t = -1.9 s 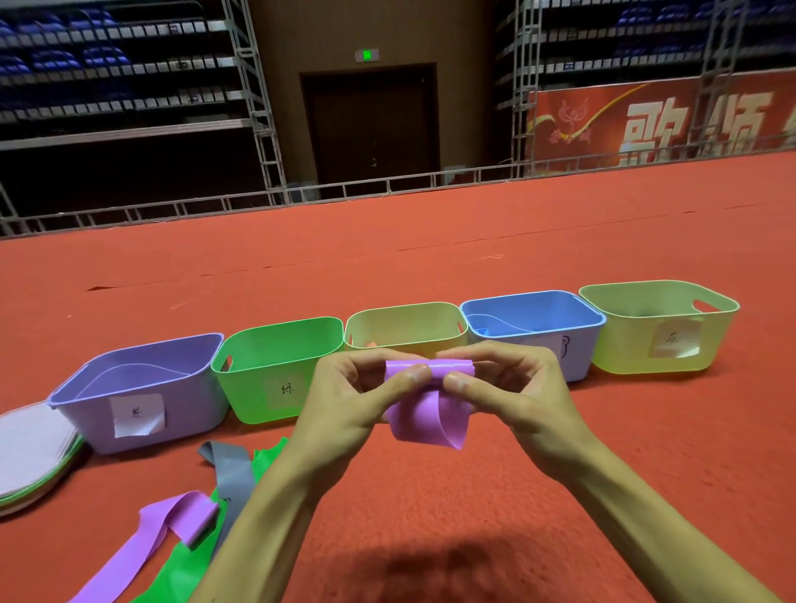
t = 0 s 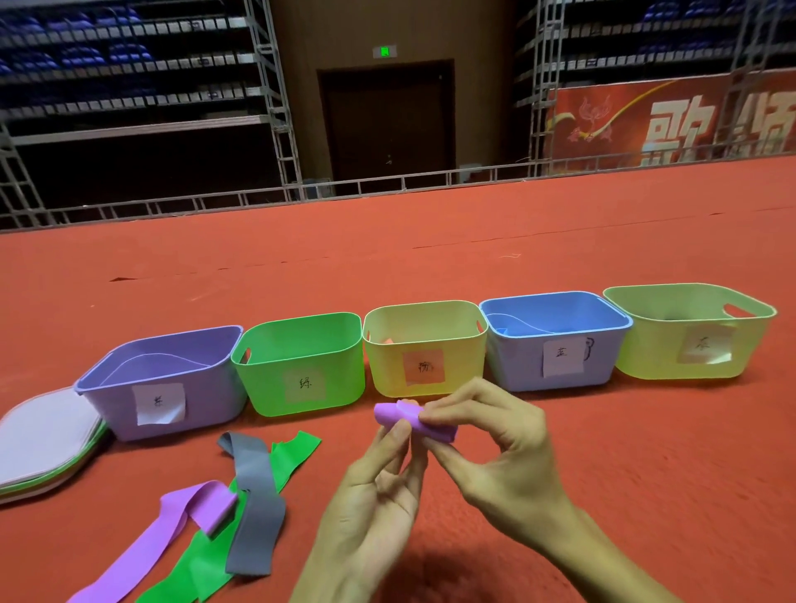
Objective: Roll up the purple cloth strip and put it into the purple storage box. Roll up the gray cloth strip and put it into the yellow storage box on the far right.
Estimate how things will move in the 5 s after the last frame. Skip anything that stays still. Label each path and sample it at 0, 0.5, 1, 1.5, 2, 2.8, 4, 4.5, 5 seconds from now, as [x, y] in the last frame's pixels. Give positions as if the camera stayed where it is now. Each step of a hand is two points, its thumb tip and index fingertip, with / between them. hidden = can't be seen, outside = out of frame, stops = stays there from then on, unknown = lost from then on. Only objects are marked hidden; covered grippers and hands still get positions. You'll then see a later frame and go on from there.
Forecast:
gray cloth strip: [257, 500] [257, 500] [257, 500] [257, 500] [257, 500] [286, 464] [400, 353] [397, 334] [405, 393]

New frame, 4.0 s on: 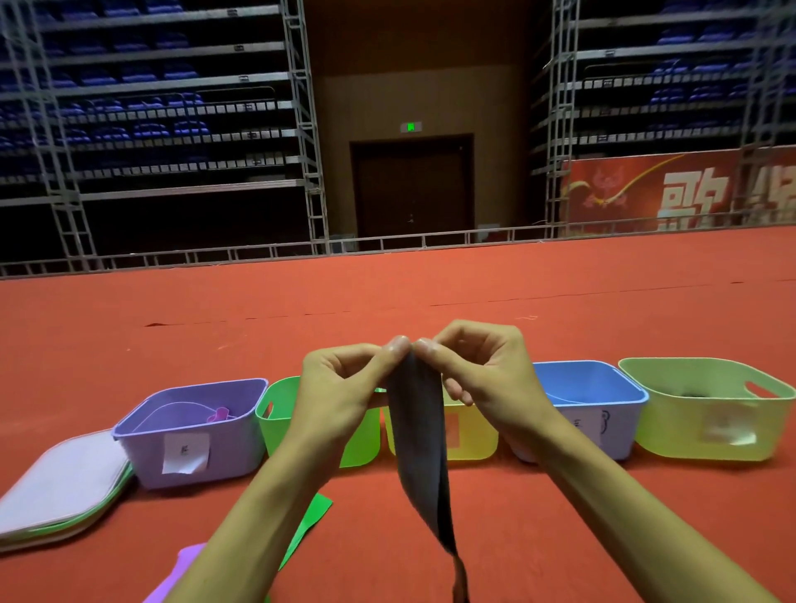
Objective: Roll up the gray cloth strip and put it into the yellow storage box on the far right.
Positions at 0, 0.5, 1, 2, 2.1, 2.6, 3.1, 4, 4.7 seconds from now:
gray cloth strip: [422, 448] [419, 431] [423, 477] [426, 463] [424, 457] [435, 486] [430, 462] [436, 478] [435, 480]
left hand: [403, 344]/[416, 367] [409, 343]/[417, 364] [414, 348]/[421, 364] [421, 376]/[426, 358] [421, 378]/[429, 359] [418, 384]/[428, 366] [423, 397]/[431, 362] [419, 394]/[421, 365] [427, 391]/[433, 371]
right hand: [419, 345]/[429, 367] [427, 344]/[431, 365] [432, 350]/[433, 358] [435, 377]/[438, 362] [440, 377]/[438, 365] [434, 375]/[433, 368] [433, 384]/[436, 369] [444, 374]/[438, 373] [448, 399]/[446, 368]

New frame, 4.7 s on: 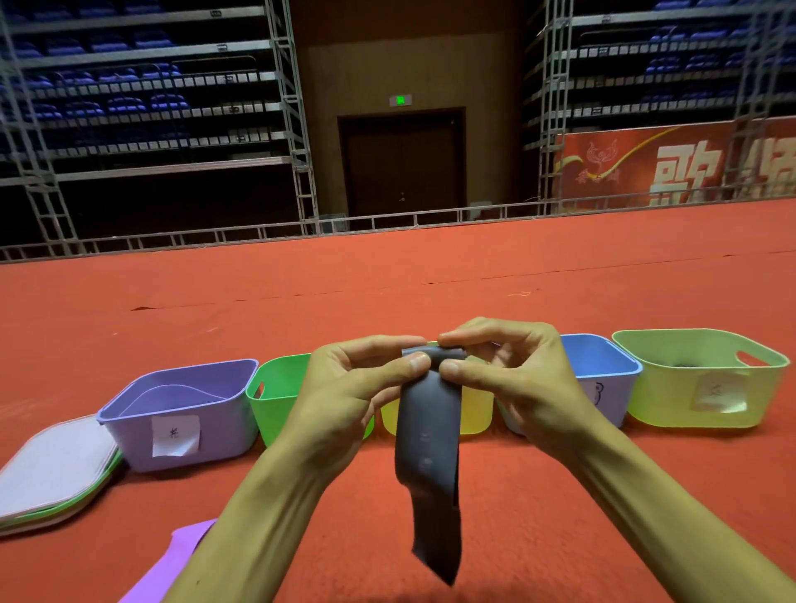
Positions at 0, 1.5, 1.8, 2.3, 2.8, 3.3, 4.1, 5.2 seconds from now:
gray cloth strip: [430, 454] [433, 466] [445, 422] [440, 432] [450, 431] [456, 434] [455, 429] [454, 412]
left hand: [421, 363]/[427, 344] [438, 367]/[447, 363] [439, 383]/[440, 361] [435, 379]/[444, 374] [445, 375]/[447, 374] [453, 396]/[445, 375] [443, 403]/[439, 369] [447, 400]/[452, 386]
right hand: [443, 371]/[440, 339] [457, 379]/[455, 355] [464, 365]/[456, 364] [457, 383]/[457, 356] [476, 374]/[463, 358] [465, 373]/[451, 377] [462, 387]/[454, 381] [462, 404]/[465, 374]

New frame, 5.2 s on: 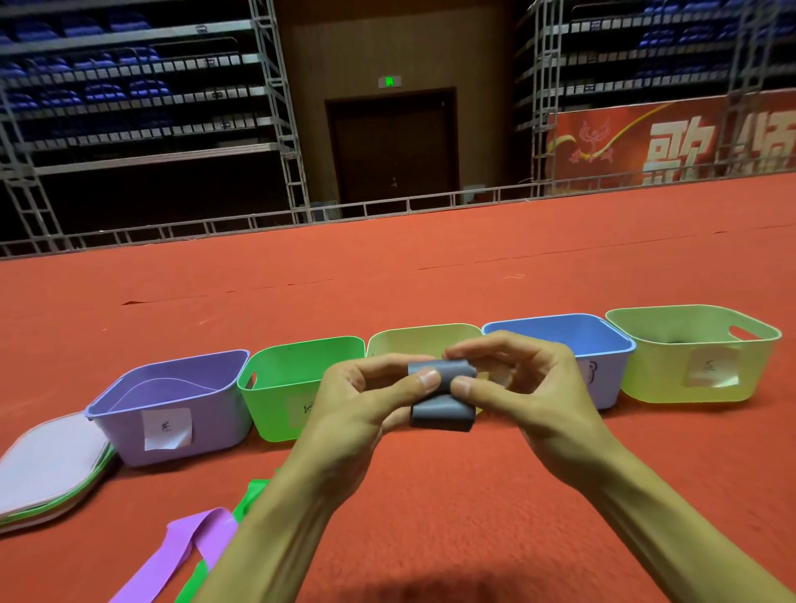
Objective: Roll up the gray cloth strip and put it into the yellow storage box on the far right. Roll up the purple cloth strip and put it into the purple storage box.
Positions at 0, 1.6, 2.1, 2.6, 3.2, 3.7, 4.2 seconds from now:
gray cloth strip: [443, 395] [580, 382] hidden hidden hidden hidden hidden
left hand: [435, 383]/[441, 369] [597, 429]/[579, 392] unknown
right hand: [450, 387]/[453, 356] [587, 402]/[592, 381] unknown

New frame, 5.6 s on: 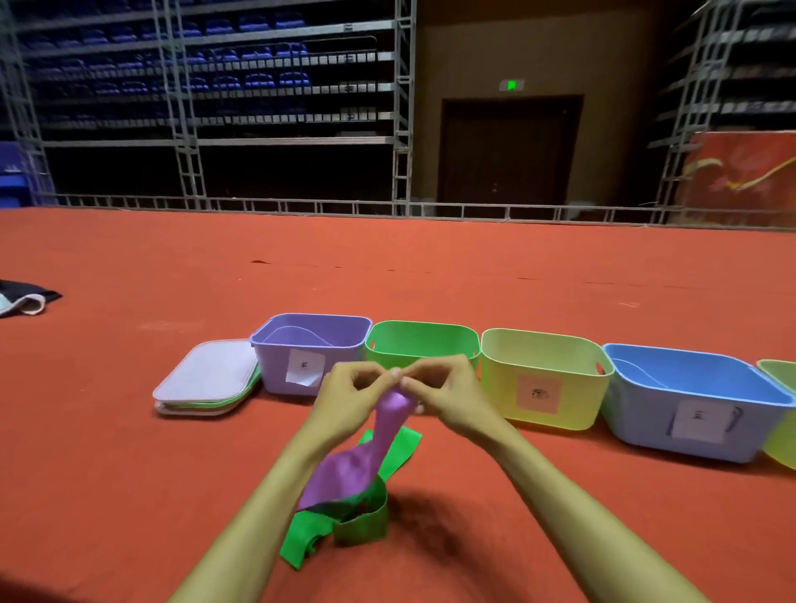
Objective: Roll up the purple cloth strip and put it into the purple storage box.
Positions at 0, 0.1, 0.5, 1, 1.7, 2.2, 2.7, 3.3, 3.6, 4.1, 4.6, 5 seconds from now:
purple cloth strip: hidden hidden hidden hidden [533, 390] [537, 383] [536, 388] [549, 383] [549, 389] [539, 381] [535, 373] [555, 377]

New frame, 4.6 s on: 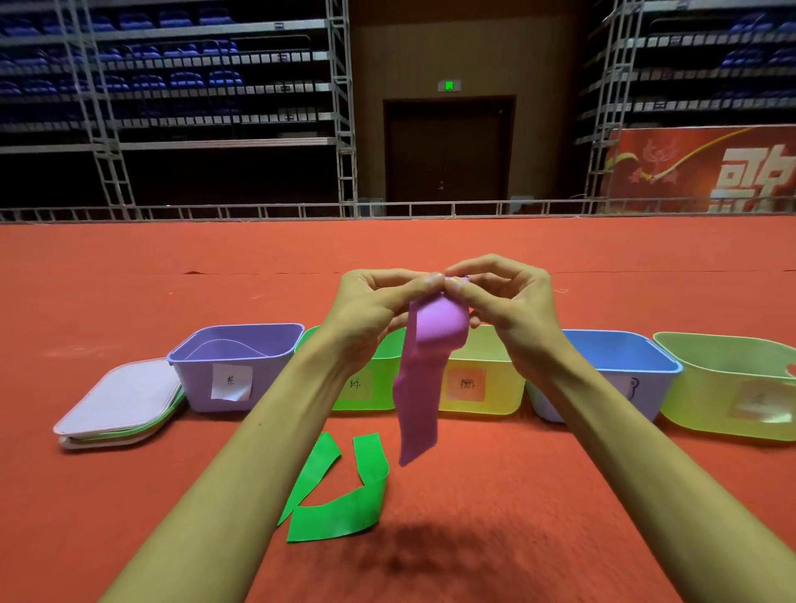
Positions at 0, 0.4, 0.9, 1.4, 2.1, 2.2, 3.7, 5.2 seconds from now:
purple cloth strip: [425, 367] [443, 369] [421, 370] [428, 358] [448, 358] [451, 368] [448, 344] [454, 327]
left hand: [438, 285]/[441, 286] [440, 294]/[442, 277] [444, 298]/[443, 279] [447, 289]/[451, 295] [451, 282]/[460, 297] [453, 285]/[460, 297] [446, 303]/[446, 306] [448, 312]/[448, 296]
right hand: [450, 285]/[449, 279] [457, 280]/[457, 277] [465, 280]/[457, 280] [472, 293]/[469, 281] [473, 292]/[470, 290] [471, 294]/[470, 288] [470, 310]/[467, 292] [466, 300]/[465, 286]

